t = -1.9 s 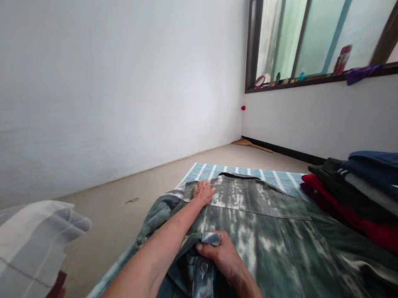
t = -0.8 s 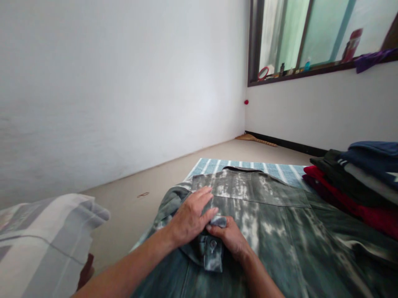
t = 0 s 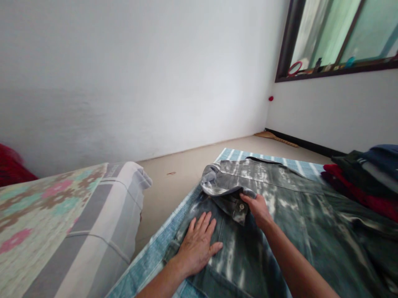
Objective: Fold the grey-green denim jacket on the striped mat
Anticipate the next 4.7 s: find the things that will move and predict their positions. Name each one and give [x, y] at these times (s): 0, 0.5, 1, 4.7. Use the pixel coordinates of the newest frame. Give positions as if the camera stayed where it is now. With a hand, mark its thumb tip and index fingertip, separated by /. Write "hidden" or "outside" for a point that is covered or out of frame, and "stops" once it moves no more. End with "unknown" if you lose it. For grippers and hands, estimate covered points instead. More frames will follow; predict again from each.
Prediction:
left hand: [221, 244]/[217, 221] [221, 241]/[215, 217] [208, 220]/[212, 222] [203, 196]/[206, 199]
right hand: [238, 195]/[240, 197] [243, 211]/[242, 214] [235, 221]/[233, 220] [235, 225]/[231, 220]

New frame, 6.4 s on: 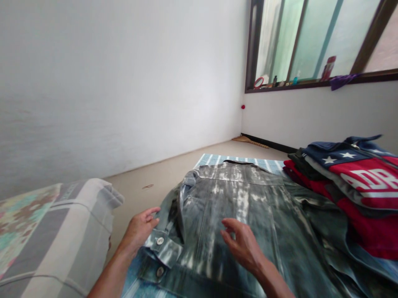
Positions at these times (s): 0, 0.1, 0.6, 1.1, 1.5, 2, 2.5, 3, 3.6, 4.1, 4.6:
left hand: [157, 218]/[160, 210] [155, 219]/[158, 212] [197, 205]/[200, 201] [209, 202]/[200, 194] [212, 198]/[204, 191] [217, 196]/[209, 189] [225, 198]/[218, 190] [251, 214]/[245, 202] [265, 206]/[256, 194] stops
right hand: [223, 231]/[219, 223] [239, 231]/[235, 221] [269, 243]/[273, 226] [269, 243]/[272, 227] [269, 239]/[270, 225] [271, 239]/[271, 225] [275, 236]/[273, 224] [275, 236]/[273, 224] [277, 236]/[279, 224] [279, 235]/[283, 223] [279, 235]/[284, 223]

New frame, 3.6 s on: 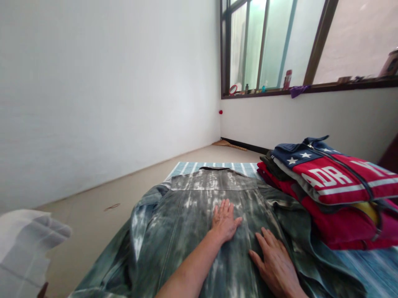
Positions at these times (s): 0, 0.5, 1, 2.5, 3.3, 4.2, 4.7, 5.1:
left hand: [241, 218]/[233, 205] [244, 219]/[234, 205] [244, 218]/[234, 205] [237, 210]/[232, 200] [240, 210]/[232, 198] [249, 210]/[238, 197] [251, 211]/[240, 197] [247, 206]/[238, 195]

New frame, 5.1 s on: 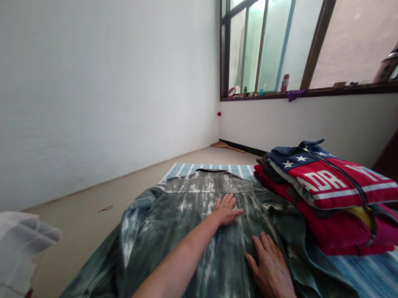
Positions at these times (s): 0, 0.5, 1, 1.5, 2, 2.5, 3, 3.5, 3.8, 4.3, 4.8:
left hand: [243, 210]/[235, 199] [225, 231]/[217, 214] [233, 249]/[225, 226] [241, 269]/[229, 236] [244, 277]/[231, 241] outside/[234, 249] outside/[238, 255] outside/[238, 255] outside/[238, 253] outside/[238, 253] [252, 284]/[240, 243]

